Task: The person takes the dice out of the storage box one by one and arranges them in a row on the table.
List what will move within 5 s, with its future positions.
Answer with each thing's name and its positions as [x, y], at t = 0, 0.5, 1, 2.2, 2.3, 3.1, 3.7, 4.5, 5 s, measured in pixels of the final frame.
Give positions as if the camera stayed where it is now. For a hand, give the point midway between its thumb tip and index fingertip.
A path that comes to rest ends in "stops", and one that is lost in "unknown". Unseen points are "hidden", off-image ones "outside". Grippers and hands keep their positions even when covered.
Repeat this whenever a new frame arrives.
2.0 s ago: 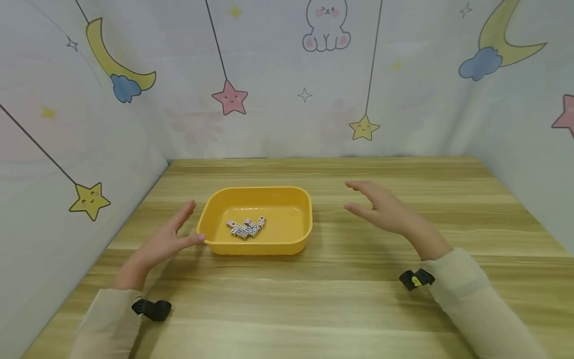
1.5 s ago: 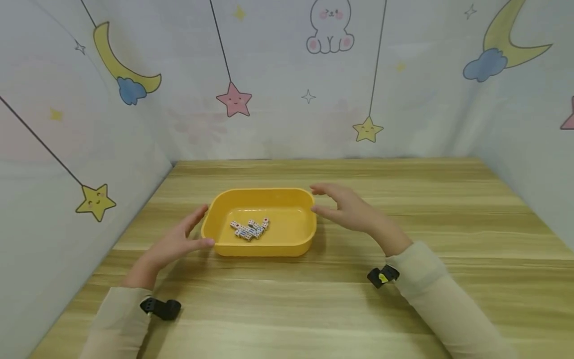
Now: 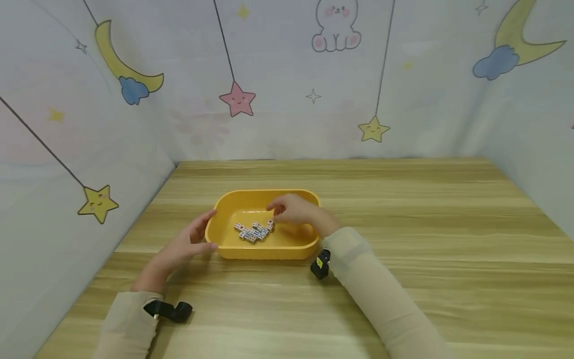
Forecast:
small white die: [271, 223] [271, 223] [271, 223] [275, 221] [275, 221] [283, 207] [308, 197] [336, 208] [339, 215]
right hand: [266, 215] [268, 219] [266, 220] [269, 224] [269, 225] [277, 210] [302, 200] [330, 211] [333, 218]

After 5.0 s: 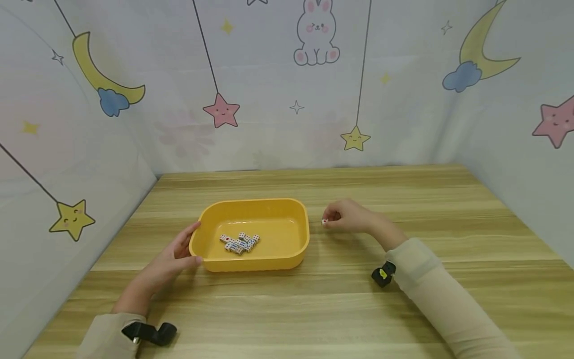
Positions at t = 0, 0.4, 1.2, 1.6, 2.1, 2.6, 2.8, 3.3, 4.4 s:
right hand: [319, 224] [319, 227] [318, 230] [318, 230] [315, 218] [301, 206] [293, 207] [270, 216] [251, 228]

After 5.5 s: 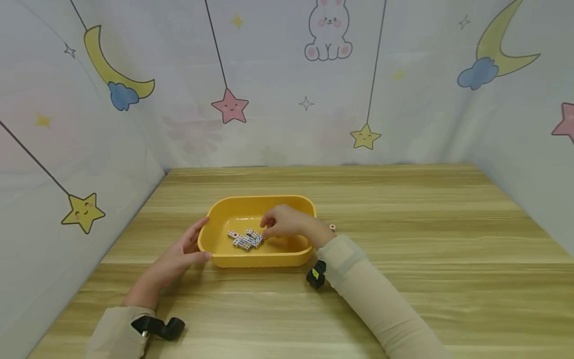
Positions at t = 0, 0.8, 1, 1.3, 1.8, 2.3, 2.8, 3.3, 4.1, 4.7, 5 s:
small white die: [263, 236] [263, 236] [263, 236] [263, 237] [265, 236] [274, 221] [296, 211] [323, 209] [341, 220] [339, 226] [338, 227]
right hand: [259, 232] [260, 235] [260, 236] [261, 237] [263, 235] [271, 224] [291, 214] [319, 212] [336, 222] [334, 226] [333, 228]

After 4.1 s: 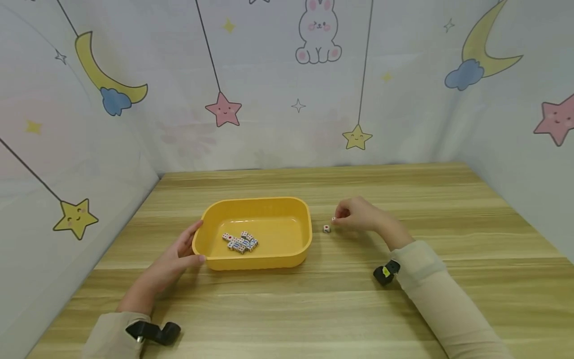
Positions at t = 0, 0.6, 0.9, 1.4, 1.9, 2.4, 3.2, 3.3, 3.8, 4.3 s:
right hand: [329, 222] [327, 226] [327, 228] [327, 229] [326, 221] [313, 210] [279, 215] [275, 215] [263, 220] [256, 225]

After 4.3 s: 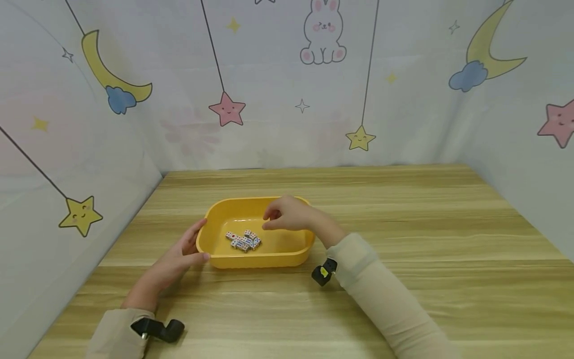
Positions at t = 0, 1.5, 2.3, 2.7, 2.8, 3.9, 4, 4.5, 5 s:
small white die: [257, 240] [257, 240] [257, 241] [258, 241] [258, 241] [268, 227] [271, 225] [283, 214] [301, 210]
right hand: [260, 224] [254, 240] [254, 241] [254, 243] [254, 243] [265, 228] [266, 227] [277, 217] [296, 213]

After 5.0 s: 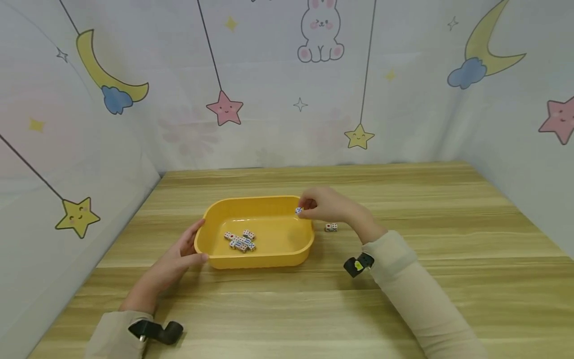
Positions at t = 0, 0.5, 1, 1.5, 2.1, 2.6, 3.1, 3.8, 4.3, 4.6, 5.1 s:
small white die: [299, 210] [324, 208] [336, 212] [342, 215] [341, 222] [340, 225] stops
right hand: [294, 213] [319, 212] [331, 216] [336, 218] [336, 224] [335, 226] [335, 229] [334, 223] [321, 212] [307, 210] [291, 210]

